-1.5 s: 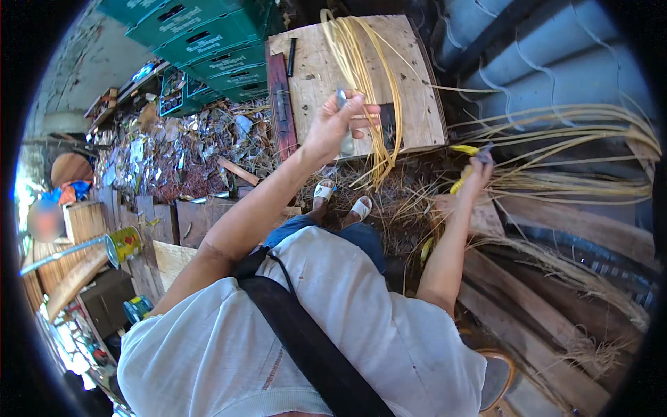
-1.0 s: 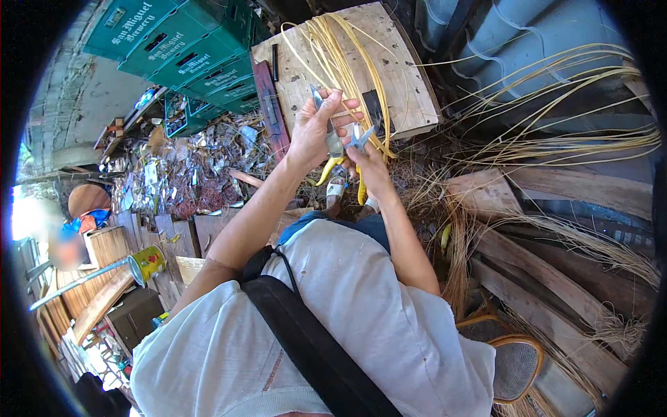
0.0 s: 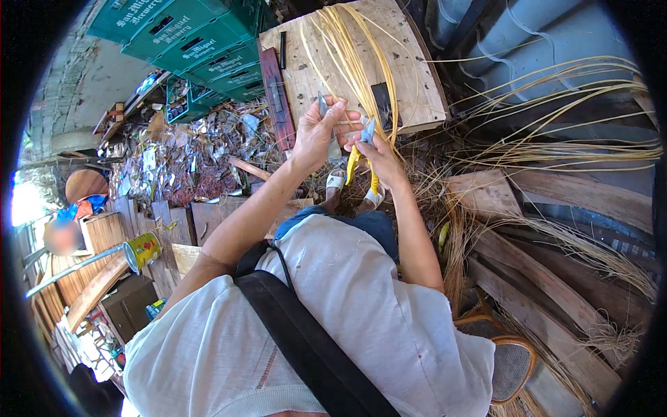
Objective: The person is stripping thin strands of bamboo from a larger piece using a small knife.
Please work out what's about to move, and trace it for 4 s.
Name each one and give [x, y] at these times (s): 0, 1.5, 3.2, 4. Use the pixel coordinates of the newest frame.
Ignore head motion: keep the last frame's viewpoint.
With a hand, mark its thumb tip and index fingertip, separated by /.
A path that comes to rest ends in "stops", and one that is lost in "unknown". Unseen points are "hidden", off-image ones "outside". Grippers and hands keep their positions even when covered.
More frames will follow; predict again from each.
yellow-handled snips: [363, 152] [416, 112] stops
small metal knife: [327, 120] [322, 81] [303, 81] [309, 118]
single thin bamboo strand: [318, 73] [337, 91] [338, 88] [329, 145]
left hand: [339, 104]/[342, 104] [330, 58]/[341, 65] [304, 90]/[298, 98] [322, 124]/[324, 131]
right hand: [359, 146]/[354, 142] [340, 122]/[338, 124] [341, 114]/[346, 116] [332, 158]/[339, 161]

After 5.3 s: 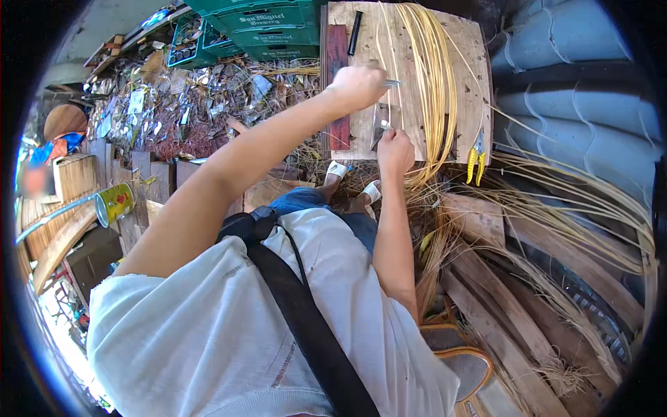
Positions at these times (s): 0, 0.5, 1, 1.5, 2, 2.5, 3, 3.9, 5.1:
small metal knife: [386, 83] [374, 120] [371, 124] [370, 123] [377, 151] [414, 76] [392, 76] [366, 77] [371, 123]
single thin bamboo strand: [386, 68] [382, 91] [382, 92] [376, 163] [403, 191] [456, 136] [455, 44] [385, 89] [376, 150]
left hand: [385, 91]/[377, 80] [373, 123]/[365, 117] [373, 130]/[361, 127] [367, 132]/[361, 122] [407, 156]/[388, 166] [439, 70]/[444, 75] outside [384, 74]/[380, 83] [364, 129]/[362, 122]
right hand: [392, 129]/[392, 137] [381, 142]/[383, 150] [379, 144]/[380, 151] [372, 242]/[372, 245] [425, 261]/[430, 267] [416, 290]/[422, 294] [439, 229]/[438, 218] [386, 143]/[383, 147] [371, 199]/[372, 196]

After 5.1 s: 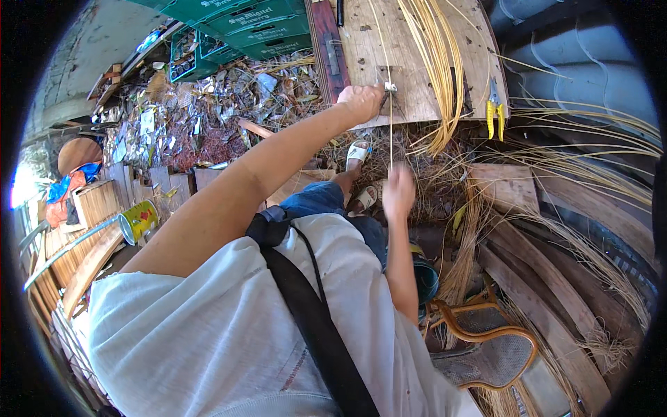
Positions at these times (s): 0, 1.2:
right hand: [393, 172]/[394, 170] [394, 142]/[395, 142]

